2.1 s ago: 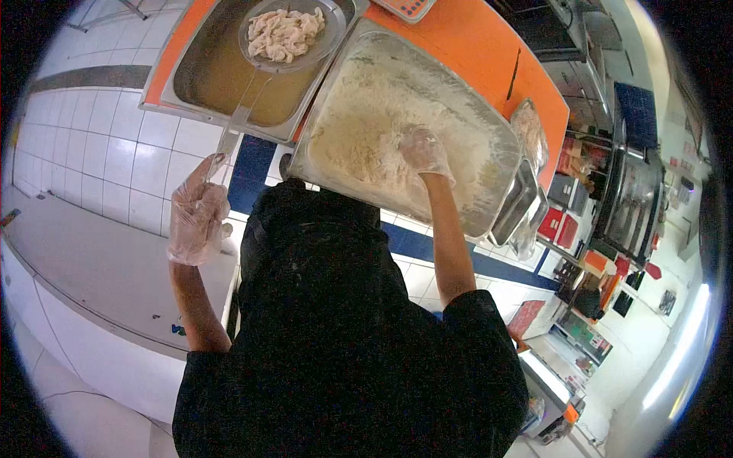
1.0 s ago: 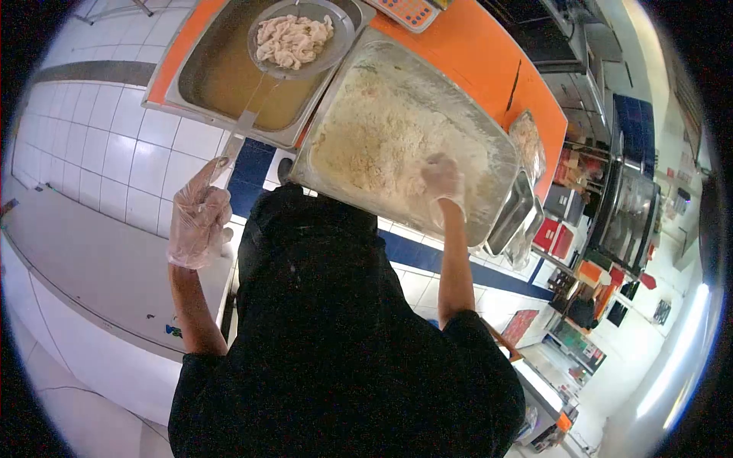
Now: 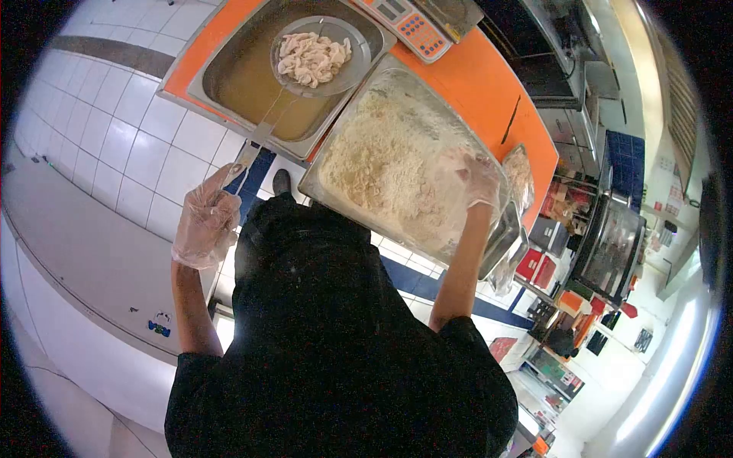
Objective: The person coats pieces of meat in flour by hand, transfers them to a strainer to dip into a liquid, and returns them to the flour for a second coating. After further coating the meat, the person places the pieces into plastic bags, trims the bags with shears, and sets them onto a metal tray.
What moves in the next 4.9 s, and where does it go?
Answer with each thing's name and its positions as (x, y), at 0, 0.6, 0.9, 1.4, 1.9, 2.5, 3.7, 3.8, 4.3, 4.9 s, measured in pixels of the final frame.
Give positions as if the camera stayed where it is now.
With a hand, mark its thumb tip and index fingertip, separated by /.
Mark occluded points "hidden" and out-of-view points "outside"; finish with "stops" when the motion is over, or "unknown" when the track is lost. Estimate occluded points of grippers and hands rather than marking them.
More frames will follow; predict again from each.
right hand: (469, 149)/(470, 151) (410, 129)/(415, 125) (405, 151)/(406, 143) (381, 163)/(384, 157) (403, 155)/(405, 150) (370, 134)/(368, 117) (362, 52)/(362, 37) (384, 49)/(386, 41) (379, 107)/(386, 101) (413, 176)/(415, 170)

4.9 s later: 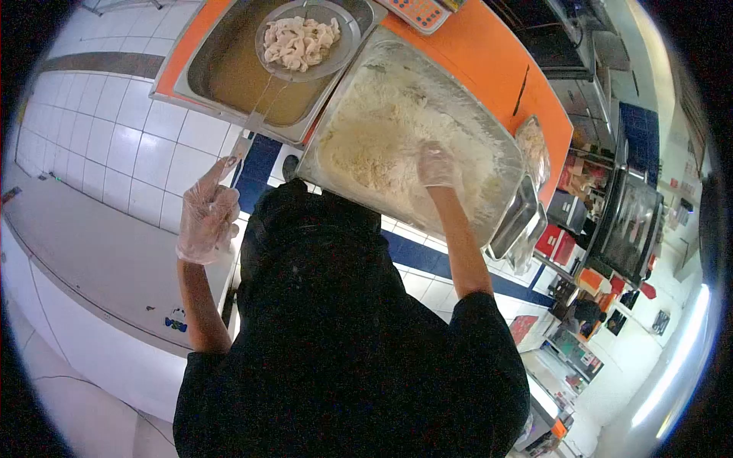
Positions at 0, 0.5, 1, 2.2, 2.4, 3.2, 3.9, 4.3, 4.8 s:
right hand: (420, 153)/(421, 146) (374, 167)/(375, 160) (386, 169)/(388, 161) (380, 43)/(385, 29) (368, 33)/(362, 37) (420, 156)/(426, 151) (410, 186)/(408, 177) (423, 153)/(430, 146) (423, 144)/(432, 138)

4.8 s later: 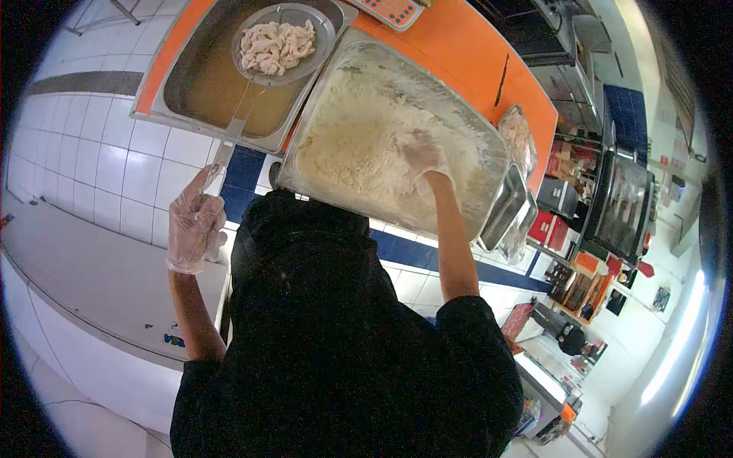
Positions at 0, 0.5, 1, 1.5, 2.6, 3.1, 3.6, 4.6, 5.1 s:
long-handled metal mesh strainer: (267, 74) (268, 74) (265, 75) (264, 72) (276, 69) (278, 66) (283, 63) (302, 44) (301, 42)
pile of floured meat pieces: (276, 48) (277, 46) (274, 47) (273, 38) (289, 39) (291, 34) (299, 31) (322, 14) (319, 10)
left hand: (221, 198)/(212, 165) (220, 198)/(214, 165) (220, 199)/(216, 166) (217, 201)/(214, 164) (224, 193)/(217, 162) (223, 191)/(216, 158) (222, 190)/(214, 157) (220, 165)/(213, 129) (222, 163)/(212, 127)
right hand: (403, 142)/(412, 135) (435, 141)/(439, 132) (420, 81)/(419, 78) (402, 65)/(410, 73) (412, 145)/(418, 133) (411, 185)/(427, 169) (444, 188)/(452, 175) (432, 169)/(433, 162) (439, 86)/(443, 71)

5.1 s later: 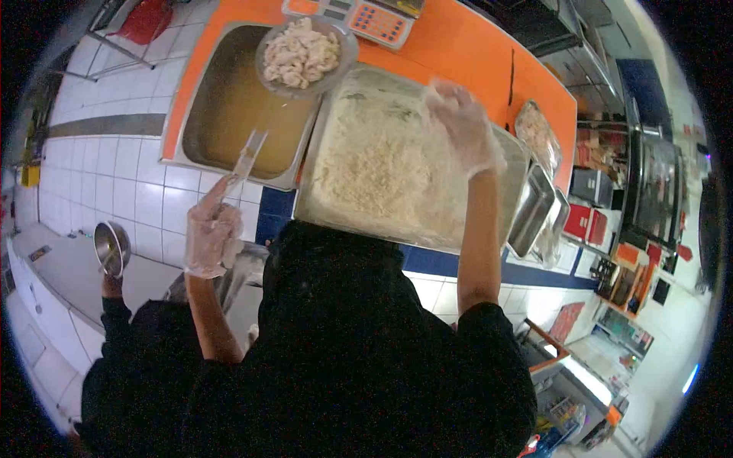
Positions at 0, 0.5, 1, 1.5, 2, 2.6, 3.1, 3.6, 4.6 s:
long-handled metal mesh strainer: (291, 88) (270, 103) (279, 112) (281, 108) (275, 108) (278, 108) (277, 113) (268, 112) (275, 112)
pile of floured meat pieces: (300, 55) (276, 71) (284, 79) (289, 78) (283, 77) (287, 77) (286, 81) (278, 80) (286, 82)
left hand: (239, 207)/(229, 175) (242, 225)/(238, 191) (243, 232)/(239, 200) (246, 225)/(240, 196) (242, 224)/(235, 197) (244, 223)/(235, 196) (245, 231)/(237, 200) (237, 231)/(232, 198) (243, 224)/(233, 197)
right hand: (430, 104)/(433, 88) (319, 51)/(311, 42) (431, 139)/(436, 135) (385, 170)/(383, 168) (421, 172)/(425, 165) (433, 171)/(437, 171) (331, 60)/(343, 58) (465, 114)/(468, 111) (399, 184)/(399, 179)

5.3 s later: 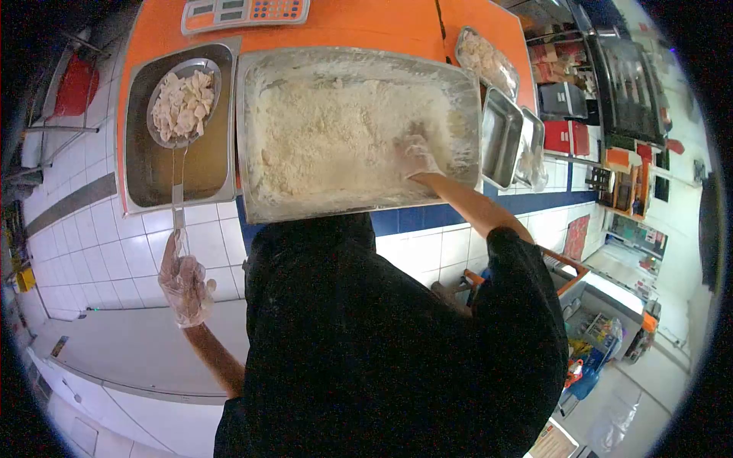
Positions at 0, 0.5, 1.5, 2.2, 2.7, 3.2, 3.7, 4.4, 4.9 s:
long-handled metal mesh strainer: (181, 137) (180, 133) (176, 121) (170, 135) (170, 131) (168, 128) (175, 128) (172, 147) (158, 153)
pile of floured meat pieces: (182, 105) (183, 101) (170, 92) (172, 111) (168, 105) (164, 97) (168, 98) (162, 113) (150, 132)
left hand: (190, 253)/(178, 229) (192, 252)/(175, 229) (203, 241)/(188, 222) (159, 228)/(159, 205) (165, 232)/(164, 200) (176, 229)/(171, 203) (194, 233)/(183, 210) (191, 265)/(184, 241) (183, 236)/(175, 216)
right hand: (396, 148)/(403, 136) (390, 147)/(398, 123) (422, 158)/(419, 124) (394, 143)/(402, 138) (381, 145)/(391, 137) (387, 141)/(394, 131) (381, 139)/(390, 123) (366, 128)/(373, 107) (362, 128)/(366, 105)

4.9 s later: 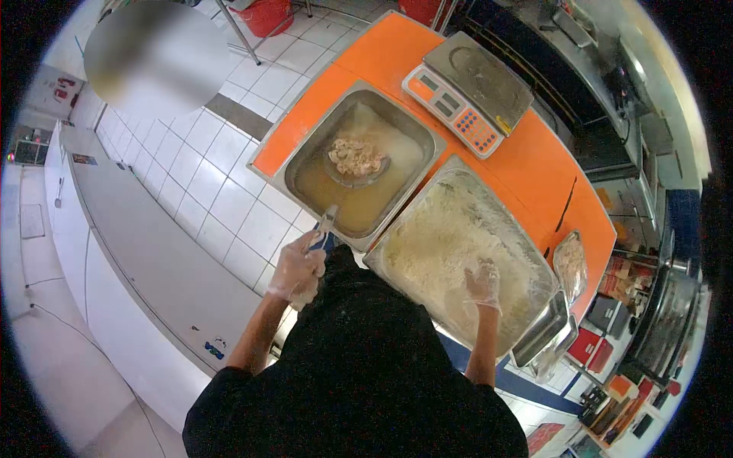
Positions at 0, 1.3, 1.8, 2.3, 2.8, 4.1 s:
long-handled metal mesh strainer: (349, 179) (355, 163) (352, 166) (382, 188) (437, 240) (463, 213)
pile of floured meat pieces: (356, 158) (368, 134) (367, 135) (404, 155) (455, 262) (462, 259)
left hand: (322, 251)/(321, 228) (312, 245)/(313, 223) (307, 253)/(310, 229) (296, 289)/(297, 256) (329, 331)/(350, 306) (342, 298)/(345, 268)
right hand: (467, 269)/(481, 255) (467, 270)/(481, 260) (469, 228)/(481, 215) (491, 269)/(501, 260) (491, 293)/(502, 283) (521, 298)/(529, 282)

